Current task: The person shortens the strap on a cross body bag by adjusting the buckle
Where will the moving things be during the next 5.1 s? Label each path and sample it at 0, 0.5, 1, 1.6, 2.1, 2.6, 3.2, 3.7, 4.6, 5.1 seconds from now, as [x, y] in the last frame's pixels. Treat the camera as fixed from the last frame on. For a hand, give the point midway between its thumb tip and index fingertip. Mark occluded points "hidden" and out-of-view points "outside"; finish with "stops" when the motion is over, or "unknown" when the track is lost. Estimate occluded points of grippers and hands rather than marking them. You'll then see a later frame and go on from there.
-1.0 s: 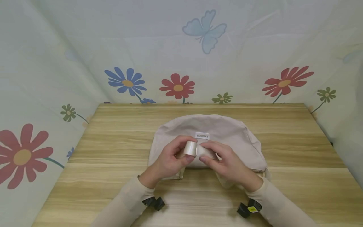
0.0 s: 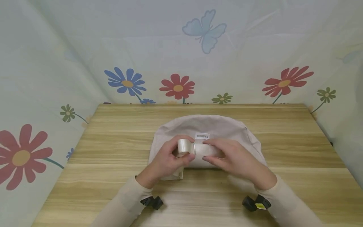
left hand: [191, 149] [183, 143] [190, 146] [196, 147] [195, 151] [196, 154] [193, 155] [183, 155] [159, 149] [186, 143]
right hand: [200, 151] [216, 147] [204, 151] [203, 150] [198, 153] [198, 152] [202, 153] [206, 152] [218, 142] [210, 138]

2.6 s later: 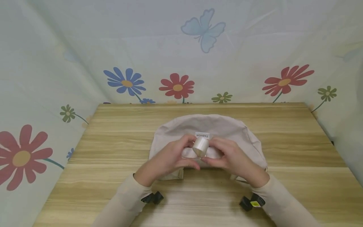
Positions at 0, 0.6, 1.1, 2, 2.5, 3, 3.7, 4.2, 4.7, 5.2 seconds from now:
left hand: [196, 154] [192, 155] [183, 155] [159, 149] [185, 143] [201, 145] [189, 141] [182, 140] [183, 138] [192, 139]
right hand: [198, 152] [202, 153] [205, 152] [217, 142] [210, 138] [202, 140] [213, 139] [226, 134] [226, 131] [215, 138]

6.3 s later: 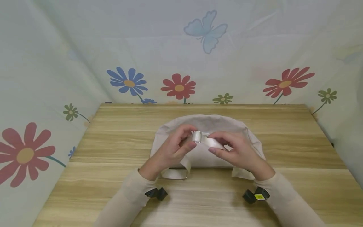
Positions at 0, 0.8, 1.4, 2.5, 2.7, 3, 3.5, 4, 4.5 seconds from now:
left hand: [192, 136] [197, 140] [187, 135] [198, 141] [201, 145] [198, 143] [197, 145] stops
right hand: [204, 145] [201, 145] [217, 143] [203, 146] [200, 147] [206, 146] [217, 158] [224, 161] [225, 156]

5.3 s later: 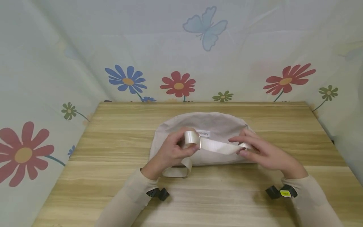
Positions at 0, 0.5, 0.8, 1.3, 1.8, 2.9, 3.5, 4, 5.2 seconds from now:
left hand: [193, 142] [193, 142] [193, 142] [193, 142] [193, 141] [190, 140] [193, 141] [193, 139] [195, 153]
right hand: [230, 147] [231, 147] [231, 151] [224, 152] [222, 154] [230, 144] [214, 148] [204, 148] [201, 148]

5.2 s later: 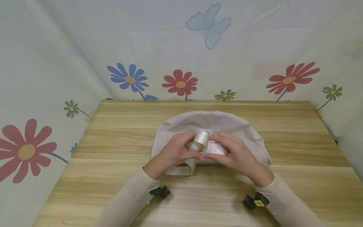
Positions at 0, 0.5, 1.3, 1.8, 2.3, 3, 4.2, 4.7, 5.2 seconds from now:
left hand: [197, 151] [200, 151] [193, 148] [178, 148] [165, 148] [204, 148] [208, 140] [208, 141] [210, 143]
right hand: [203, 147] [202, 147] [206, 146] [211, 145] [212, 146] [209, 146] [224, 150] [219, 150] [216, 149]

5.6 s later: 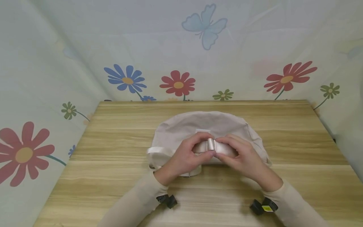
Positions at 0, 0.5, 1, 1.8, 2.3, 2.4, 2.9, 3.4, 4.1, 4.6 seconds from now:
beige crossbody bag with strap: [210, 143] [210, 142] [211, 140] [202, 138] stops
left hand: [210, 145] [210, 141] [214, 144] [220, 148] [222, 148] [223, 149] [224, 150] [223, 157] [219, 160] [222, 159]
right hand: [210, 147] [224, 149] [219, 149] [225, 151] [226, 153] [225, 153] [227, 153] [225, 154] [224, 157] [226, 159]

